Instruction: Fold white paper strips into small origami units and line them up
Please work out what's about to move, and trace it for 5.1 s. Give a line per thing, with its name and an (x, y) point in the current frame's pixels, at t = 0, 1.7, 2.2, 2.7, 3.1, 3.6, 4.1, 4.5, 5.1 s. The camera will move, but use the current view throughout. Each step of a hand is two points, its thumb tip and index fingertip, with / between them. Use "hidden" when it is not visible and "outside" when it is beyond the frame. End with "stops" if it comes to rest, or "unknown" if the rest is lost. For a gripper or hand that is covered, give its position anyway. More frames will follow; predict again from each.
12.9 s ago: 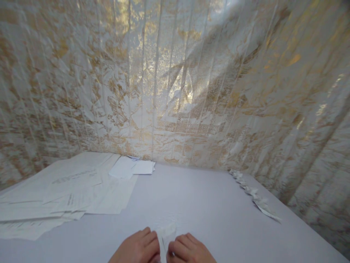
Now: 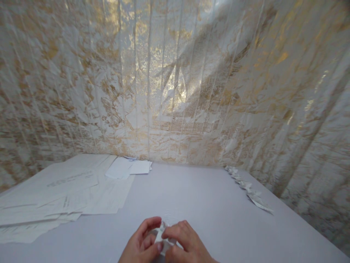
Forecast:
small folded printed white paper: (163, 237) (169, 241) (170, 245) (167, 240) (167, 239) (169, 235) (170, 235) (169, 236) (169, 241)
right hand: (164, 258)/(163, 261) (172, 229)/(177, 236) (168, 237)/(172, 239) (170, 234)/(171, 240) (173, 247)/(168, 245) (179, 234)/(177, 238) (178, 228)/(176, 232) (175, 232)/(175, 230) (178, 239)/(176, 238)

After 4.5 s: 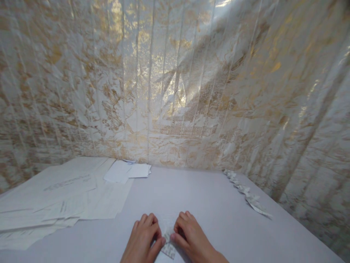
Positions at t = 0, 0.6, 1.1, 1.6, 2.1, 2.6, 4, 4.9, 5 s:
left hand: (162, 239)/(161, 245) (157, 246)/(157, 250) (153, 242)/(157, 246) (154, 247)/(166, 238) (155, 249)/(174, 235) (160, 239)/(162, 240) (157, 243)/(167, 238) (161, 247)/(166, 239) (163, 243)/(166, 237)
right hand: (174, 237)/(174, 236) (176, 245)/(174, 244) (177, 237)/(176, 241) (174, 240)/(173, 231) (178, 237)/(173, 231) (176, 241)/(170, 244) (171, 235)/(173, 234) (172, 241)/(166, 238) (173, 238)/(165, 236)

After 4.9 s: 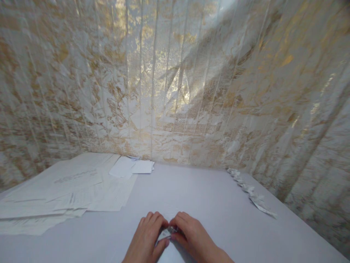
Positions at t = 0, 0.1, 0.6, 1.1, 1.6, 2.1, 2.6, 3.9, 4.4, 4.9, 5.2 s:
small folded printed white paper: (167, 232) (167, 229) (172, 226) (171, 226) (170, 231) (173, 236) (178, 236) (171, 235) (172, 231) (171, 231) (169, 231)
left hand: (164, 240)/(168, 233) (165, 236)/(168, 231) (176, 234)/(175, 227) (170, 224)/(170, 216) (177, 230)/(168, 241) (178, 242)/(177, 250) (169, 250)/(174, 239) (169, 225)/(163, 230) (170, 224)/(166, 233) (174, 223)/(175, 234) (173, 220)/(169, 237)
right hand: (175, 235)/(169, 232) (175, 232)/(168, 229) (177, 231)/(170, 225) (177, 232)/(165, 228) (173, 226)/(169, 226) (174, 228)/(176, 238) (173, 221)/(178, 231) (172, 232)/(173, 225) (171, 230)/(175, 236) (175, 244)/(169, 229) (174, 251)/(165, 239)

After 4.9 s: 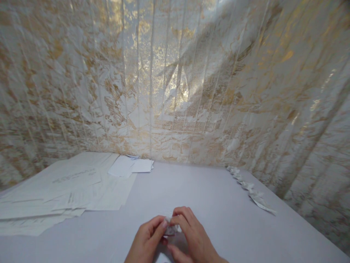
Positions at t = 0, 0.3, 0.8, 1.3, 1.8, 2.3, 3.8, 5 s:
small folded printed white paper: (171, 229) (169, 230) (169, 234) (173, 232) (171, 232) (171, 225) (174, 229) (172, 222)
left hand: (173, 221)/(175, 232) (172, 218)/(169, 235) (175, 231)/(171, 242) (180, 237)/(175, 245) (179, 234)/(174, 244) (174, 226)/(169, 227) (176, 233)/(172, 232) (167, 222)/(170, 221)
right hand: (175, 242)/(168, 227) (174, 249)/(165, 237) (173, 237)/(170, 243) (173, 233)/(171, 228) (173, 231)/(173, 225) (177, 227)/(174, 229) (174, 228)/(176, 232) (178, 218)/(175, 217)

